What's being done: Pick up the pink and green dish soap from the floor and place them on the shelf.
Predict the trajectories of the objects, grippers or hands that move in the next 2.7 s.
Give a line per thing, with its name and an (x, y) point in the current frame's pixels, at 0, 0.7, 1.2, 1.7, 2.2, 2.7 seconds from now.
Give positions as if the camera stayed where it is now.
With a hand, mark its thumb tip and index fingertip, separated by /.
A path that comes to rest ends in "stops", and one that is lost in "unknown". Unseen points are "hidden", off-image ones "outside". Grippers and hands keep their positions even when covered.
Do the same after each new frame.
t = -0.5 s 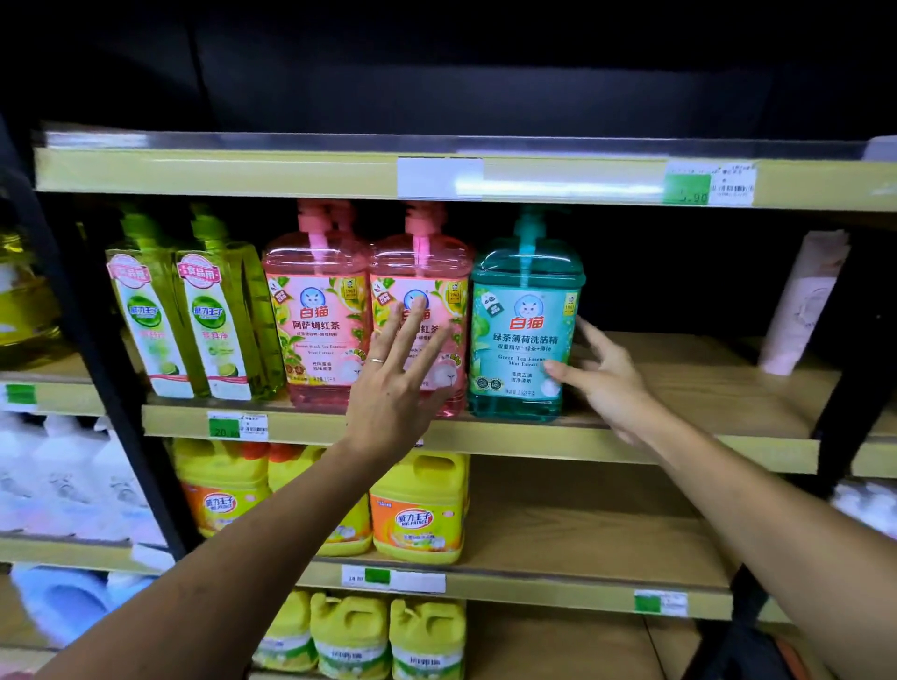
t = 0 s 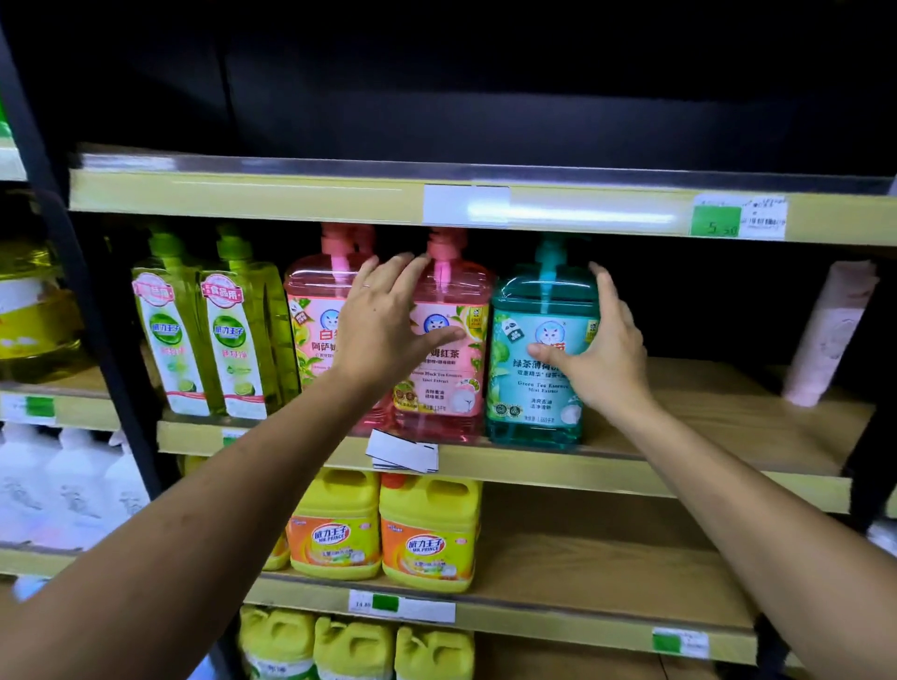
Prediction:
teal green dish soap pump bottle: (541, 356) (549, 355) (560, 352) (563, 345) stops
left hand: (464, 328)/(421, 255) (326, 335)/(293, 271) (320, 387)/(290, 316) (329, 512)/(333, 481) (306, 493)/(326, 477) (310, 485)/(320, 482)
right hand: (528, 347)/(588, 266) (528, 348)/(581, 269) (528, 382)/(580, 296) (445, 538)/(493, 503) (463, 486)/(468, 511) (463, 485)/(473, 503)

